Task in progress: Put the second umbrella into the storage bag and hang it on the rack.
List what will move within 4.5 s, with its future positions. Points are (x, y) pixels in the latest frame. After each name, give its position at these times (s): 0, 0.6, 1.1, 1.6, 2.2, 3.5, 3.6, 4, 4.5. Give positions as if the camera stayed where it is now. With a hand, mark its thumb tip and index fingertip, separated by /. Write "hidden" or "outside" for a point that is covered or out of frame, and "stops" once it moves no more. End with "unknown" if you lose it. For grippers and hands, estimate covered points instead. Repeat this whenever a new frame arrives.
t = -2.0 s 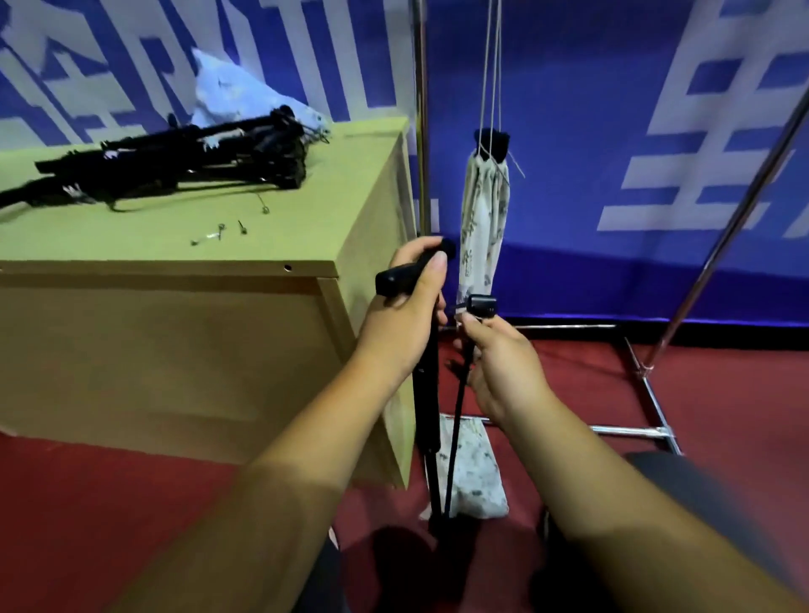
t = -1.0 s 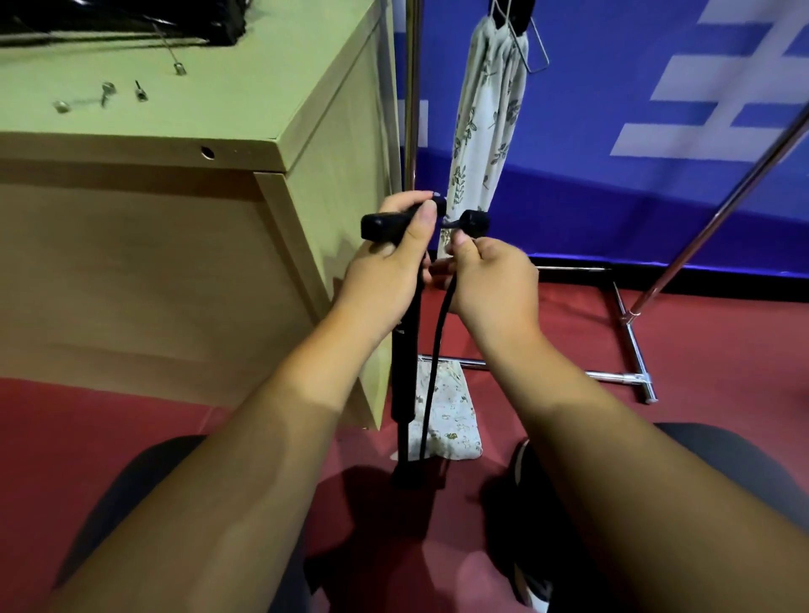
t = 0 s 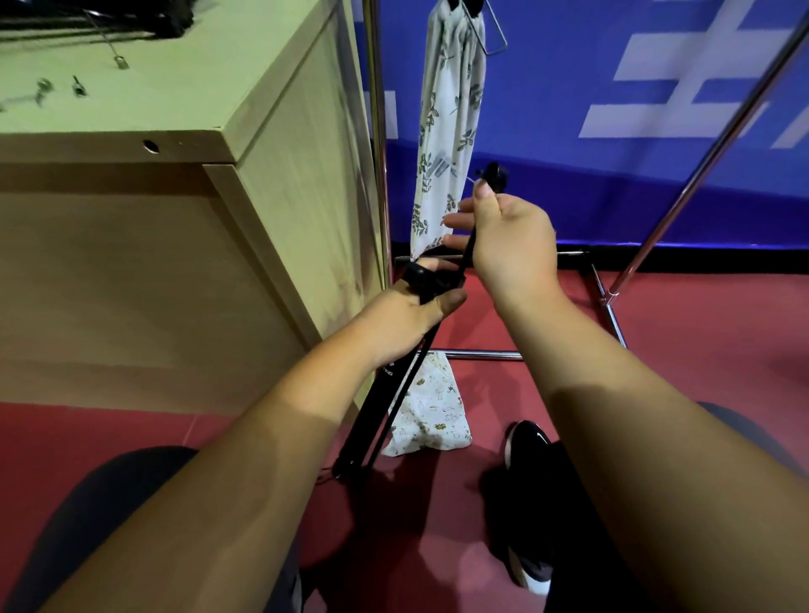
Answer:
black hand pump with hose (the "umbrella"): (386, 386) (384, 405) (444, 356) (449, 361) (311, 417) (340, 264) (361, 270) (447, 251) (486, 334)
left hand: (466, 291)/(456, 276) (463, 303)/(468, 289) (477, 362)/(458, 282) (391, 281)/(392, 251) (199, 178)/(216, 156) (328, 166)/(303, 99) (352, 155)/(327, 94) (437, 133)/(409, 111) (396, 213)/(430, 239)
right hand: (485, 185)/(460, 211) (478, 196)/(456, 222) (446, 197)/(450, 233) (388, 245)/(378, 253) (171, 91)/(207, 171) outside (393, 38)/(388, 18) (453, 147)/(415, 172) (440, 285)/(449, 289)

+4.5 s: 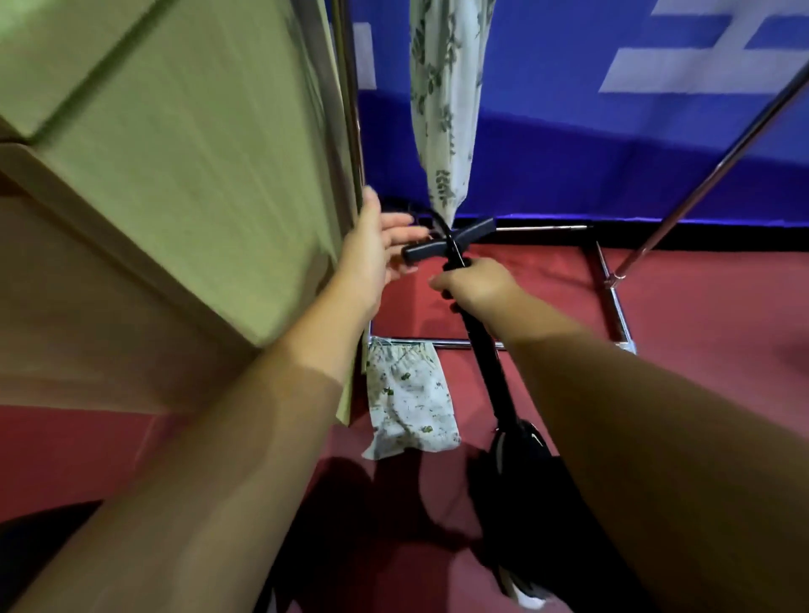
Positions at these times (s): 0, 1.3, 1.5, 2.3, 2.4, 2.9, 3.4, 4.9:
black hand pump with hose (the "umbrella"): (482, 344) (455, 439) (465, 454) (461, 402) (462, 385) (495, 432) (520, 440) (490, 410)
white drawstring bag with small print: (410, 398) (410, 417) (402, 396) (369, 376) (368, 346) (340, 367) (394, 361) (414, 325)
left hand: (370, 193)/(415, 226) (412, 371)/(424, 365) (411, 349)/(423, 352) (353, 272)/(353, 302) (337, 257)/(340, 296) (328, 252)/(321, 278) (379, 282)/(372, 306) (390, 292)/(384, 259)
right hand: (428, 283)/(438, 288) (413, 359)/(414, 372) (416, 347)/(415, 366) (419, 284)/(436, 287) (417, 253)/(435, 265) (426, 322)/(399, 312) (463, 266)/(453, 276) (451, 271)/(434, 277)

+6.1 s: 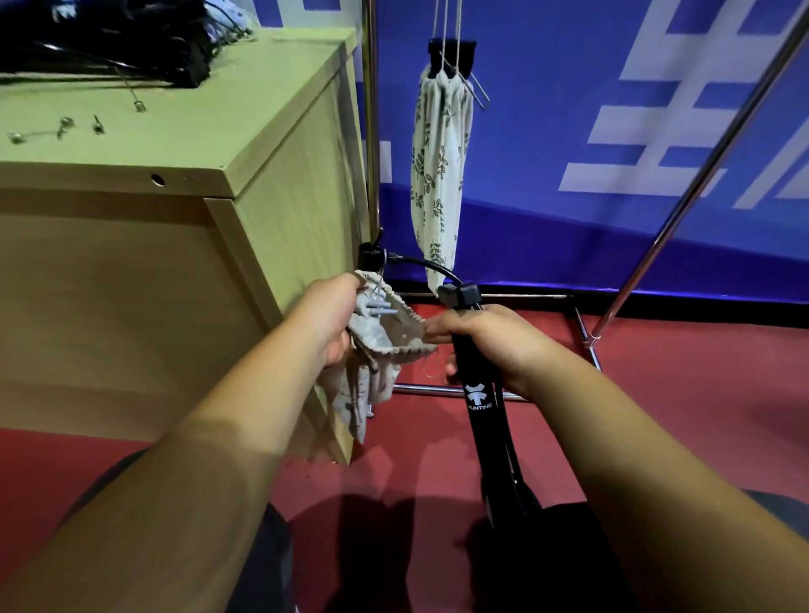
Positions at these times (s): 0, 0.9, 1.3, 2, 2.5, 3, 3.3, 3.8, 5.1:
black hand pump with hose (the "umbrella"): (484, 407) (504, 416) (515, 414) (504, 421) (436, 385) (507, 415) (521, 416) (452, 431) (449, 325)
white drawstring bag with small print: (377, 348) (379, 373) (379, 358) (388, 378) (377, 395) (422, 390) (445, 347) (410, 339) (426, 393)
left hand: (369, 287)/(382, 296) (377, 322)/(368, 299) (378, 288)/(382, 282) (362, 308)/(396, 285) (412, 307)/(393, 330) (460, 314)/(446, 334) (461, 333)/(466, 307) (397, 297)/(420, 284) (456, 350)/(453, 320)
right hand: (431, 334)/(425, 339) (430, 350)/(443, 359) (438, 356)/(448, 356) (423, 375)/(442, 365) (431, 397)/(430, 382) (447, 388)/(460, 387) (455, 362)/(450, 342) (417, 363)/(420, 373) (460, 341)/(456, 356)

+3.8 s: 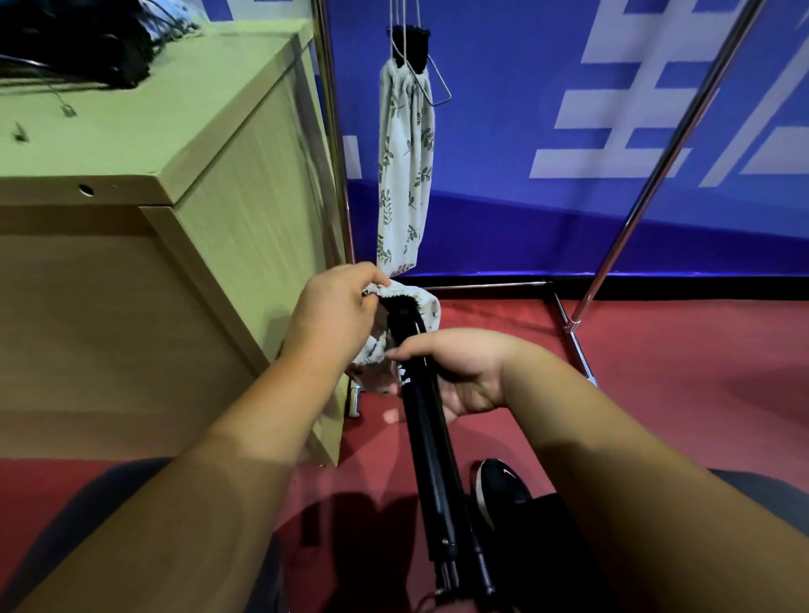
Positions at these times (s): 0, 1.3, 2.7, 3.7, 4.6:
black hand pump with hose (the "umbrella"): (427, 430) (420, 322) (396, 344) (414, 393) (318, 378)
white drawstring bag with small print: (382, 339) (400, 393) (408, 400) (366, 406) (384, 350)
left hand: (366, 296)/(388, 282) (428, 347)/(425, 317) (430, 332)/(413, 336) (349, 335)/(326, 339) (359, 280)/(352, 292)
right hand: (389, 363)/(392, 374) (433, 338)/(428, 354) (436, 309)/(441, 331) (440, 395)/(470, 390) (407, 386)/(426, 398)

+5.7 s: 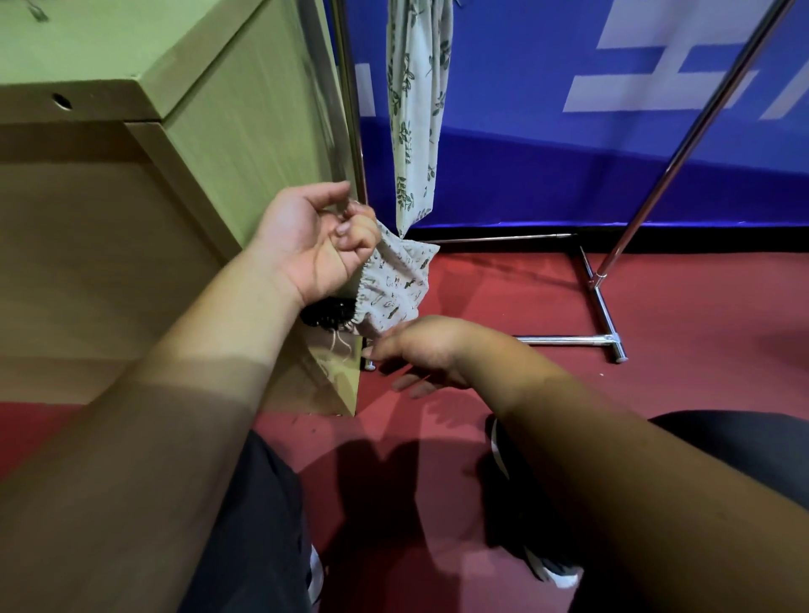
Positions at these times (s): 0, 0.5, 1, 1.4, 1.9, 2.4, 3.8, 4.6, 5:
black hand pump with hose (the "umbrella"): (332, 313) (363, 326) (418, 306) (436, 300) (429, 262) (426, 273) (437, 293) (444, 313) (458, 337)
white drawstring bag with small print: (392, 281) (380, 294) (388, 325) (416, 337) (398, 302) (414, 341) (441, 361) (441, 365) (452, 391)
left hand: (357, 199)/(347, 206) (346, 205)/(336, 215) (350, 241)/(349, 240) (363, 228)/(381, 209) (321, 136)/(372, 181) (351, 144)/(362, 205) (400, 176)/(384, 256) (452, 235)/(470, 213) (429, 266)/(446, 235)
right hand: (363, 352)/(370, 355) (371, 359)/(376, 370) (435, 254)/(425, 270) (463, 250)/(433, 226) (488, 171)/(483, 221) (498, 189)/(529, 223) (528, 118)/(515, 210) (452, 173)/(432, 222) (453, 239)/(435, 235)

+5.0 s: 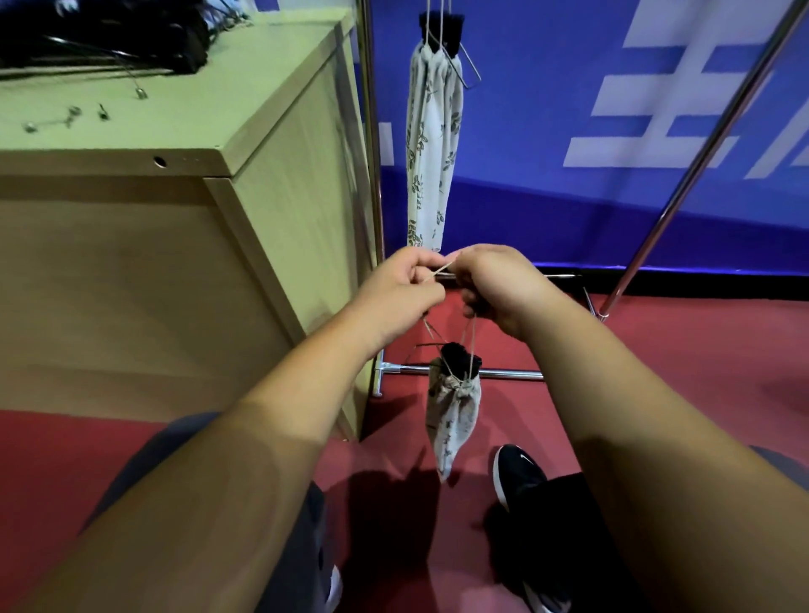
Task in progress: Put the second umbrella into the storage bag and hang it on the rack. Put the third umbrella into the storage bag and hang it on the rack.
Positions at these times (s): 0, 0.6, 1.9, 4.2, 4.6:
black hand pump with hose (the "umbrella"): (459, 361) (439, 329) (518, 235) outside hidden
white drawstring bag with small print: (453, 411) (425, 360) (486, 324) (510, 56) (510, 56)
left hand: (435, 297)/(451, 271) (446, 260)/(449, 235) (504, 57)/(509, 89) outside outside
right hand: (457, 275)/(442, 271) (464, 252)/(465, 255) (553, 52)/(550, 56) outside outside

